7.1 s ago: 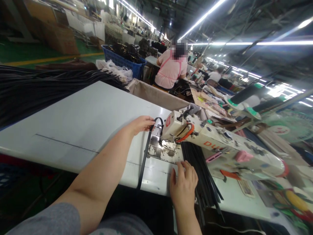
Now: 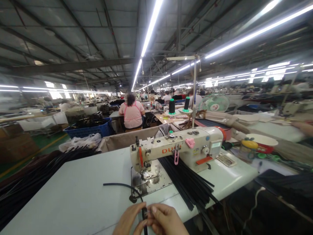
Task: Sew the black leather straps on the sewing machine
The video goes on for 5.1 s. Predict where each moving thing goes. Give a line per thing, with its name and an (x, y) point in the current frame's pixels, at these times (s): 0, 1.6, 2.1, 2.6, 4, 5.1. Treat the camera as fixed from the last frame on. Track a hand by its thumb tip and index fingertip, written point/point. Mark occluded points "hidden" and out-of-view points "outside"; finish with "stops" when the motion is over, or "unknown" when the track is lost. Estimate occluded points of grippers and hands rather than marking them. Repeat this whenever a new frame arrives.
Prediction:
metal bobbin case: (145, 213) (127, 209) (136, 201) (138, 207) hidden hidden
bobbin with black thread: hidden (151, 153) (139, 209) (138, 212) outside outside
empty metal bobbin: hidden hidden hidden hidden (149, 206) (171, 141)
left hand: (142, 219)/(143, 204) (126, 210)/(127, 201) (135, 206)/(137, 194) (138, 215)/(141, 197) outside (133, 226)/(143, 233)
right hand: (151, 203)/(147, 209) (151, 155)/(149, 153) (139, 201)/(139, 214) (138, 200)/(138, 218) (144, 210)/(145, 204) (172, 136)/(167, 136)

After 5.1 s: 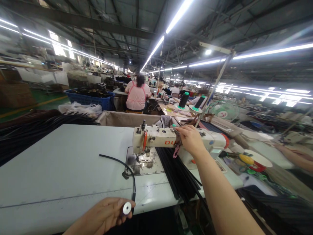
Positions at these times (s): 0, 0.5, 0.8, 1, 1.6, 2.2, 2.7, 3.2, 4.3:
bobbin with black thread: (127, 208) (129, 221) (128, 220) (128, 219) (126, 216) (133, 184) (131, 178) (143, 177) (152, 194)
empty metal bobbin: (177, 135) (180, 142) (180, 142) (180, 142) hidden hidden hidden hidden hidden
left hand: (126, 201)/(133, 207) (128, 218)/(134, 220) unknown
right hand: (180, 131)/(174, 129) (192, 145)/(191, 150) (191, 145)/(192, 148) (199, 140)/(198, 143) (180, 127)/(179, 128) (176, 127)/(179, 125) (176, 126)/(178, 124) (177, 128)/(179, 125) (176, 130)/(177, 125)

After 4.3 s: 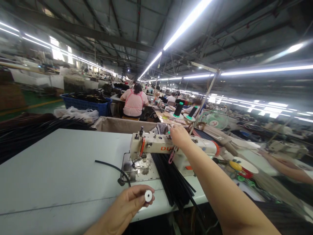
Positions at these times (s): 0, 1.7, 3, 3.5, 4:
bobbin with black thread: (148, 196) (127, 230) hidden (137, 170) (137, 168)
pink thread snips: (172, 157) (172, 160) (174, 149) (148, 185) (139, 197)
left hand: (145, 193)/(150, 188) (124, 231)/(134, 228) unknown
right hand: (171, 136)/(173, 132) (173, 156)/(171, 161) (177, 145)/(177, 148) (150, 185)/(152, 195) (142, 197)/(147, 206)

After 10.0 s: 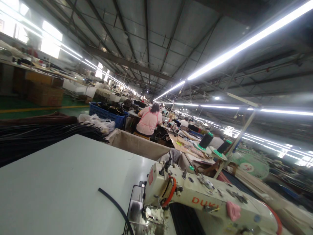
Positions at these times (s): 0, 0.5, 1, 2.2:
black leather strap: (125, 217) (125, 217) (125, 217) (124, 210)

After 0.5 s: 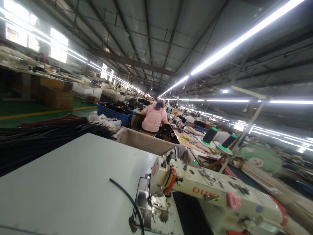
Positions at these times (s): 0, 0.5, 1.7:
black leather strap: (135, 208) (135, 208) (133, 199)

